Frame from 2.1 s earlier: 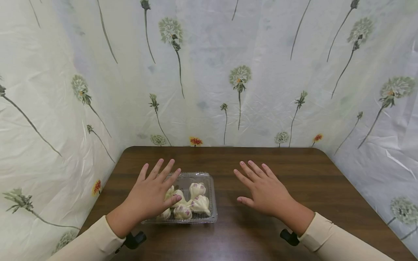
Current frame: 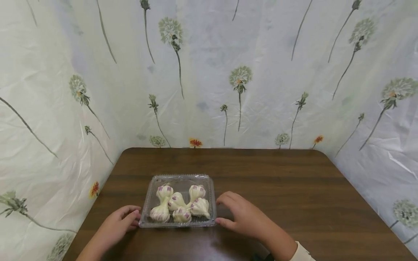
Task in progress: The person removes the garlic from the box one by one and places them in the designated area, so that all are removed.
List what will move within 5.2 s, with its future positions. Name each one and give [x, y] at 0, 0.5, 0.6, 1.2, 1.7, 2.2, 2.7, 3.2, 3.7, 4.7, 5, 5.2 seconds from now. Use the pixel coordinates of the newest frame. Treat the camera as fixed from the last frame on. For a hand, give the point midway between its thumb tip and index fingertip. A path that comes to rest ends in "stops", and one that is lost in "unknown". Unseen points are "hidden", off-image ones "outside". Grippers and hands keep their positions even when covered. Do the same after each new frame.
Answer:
left hand: [151, 207] [156, 214] [155, 215] [153, 223] [154, 225] [154, 225] [154, 225] [153, 226] [152, 224] [159, 200] stops
right hand: [223, 210] [222, 217] [221, 219] [220, 221] [219, 218] [220, 216] [220, 216] [218, 215] [218, 210] [221, 191] [222, 187] [221, 184]

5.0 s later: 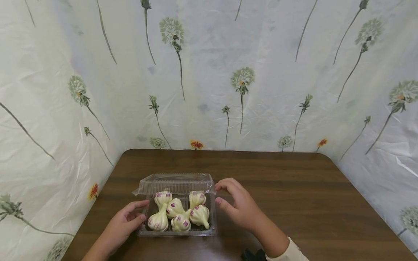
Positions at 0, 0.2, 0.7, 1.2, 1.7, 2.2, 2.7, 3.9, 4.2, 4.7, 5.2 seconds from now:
clear plastic clamshell box with hinged lid: [178, 204] [177, 205] [178, 201] [179, 198] stops
right hand: [223, 192] [223, 188] [224, 179] [222, 172] [221, 168] [221, 166] [221, 169] [221, 173] [224, 172] [222, 173] [218, 176]

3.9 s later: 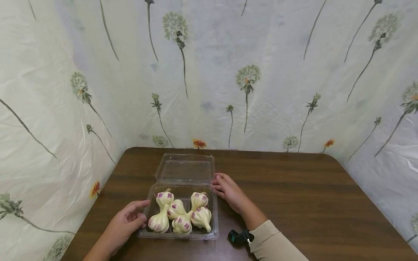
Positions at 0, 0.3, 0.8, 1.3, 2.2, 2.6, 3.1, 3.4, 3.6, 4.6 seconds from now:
right hand: [224, 173] [227, 172] [225, 173] [221, 177] [206, 199] [204, 210] [204, 213] [205, 214] stops

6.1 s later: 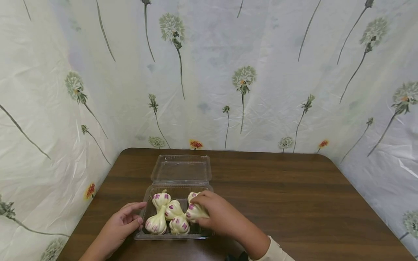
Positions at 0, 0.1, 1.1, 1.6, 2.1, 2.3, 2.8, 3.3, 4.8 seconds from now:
white garlic bulb with purple marks: [195, 212] [196, 211] [203, 197] [212, 193] [221, 190] [225, 190] [235, 187] [242, 188] [255, 190]
right hand: [202, 208] [202, 206] [211, 193] [220, 188] [228, 186] [231, 185] [242, 182] [249, 183] [262, 187]

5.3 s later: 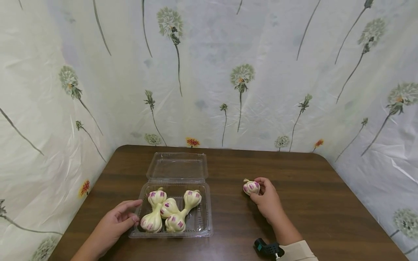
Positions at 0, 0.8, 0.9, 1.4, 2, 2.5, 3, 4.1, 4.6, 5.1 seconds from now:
right hand: [259, 185] [258, 176] [257, 176] [245, 180] [225, 193] [216, 197] [209, 193] [196, 195] [194, 198] [195, 200]

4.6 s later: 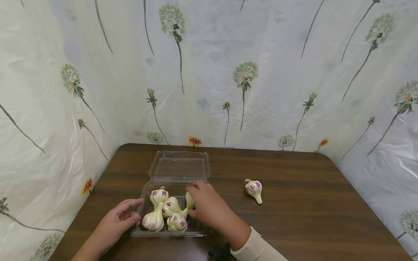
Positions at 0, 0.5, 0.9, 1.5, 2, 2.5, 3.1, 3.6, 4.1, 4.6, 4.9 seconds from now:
white garlic bulb with purple marks: [191, 199] [190, 200] [189, 200] [189, 200] [189, 197] [190, 193] [192, 187] [199, 180] [207, 182] [215, 183] [220, 185]
right hand: [195, 198] [197, 199] [198, 197] [199, 193] [198, 193] [197, 190] [200, 184] [207, 179] [216, 179] [224, 181] [228, 183]

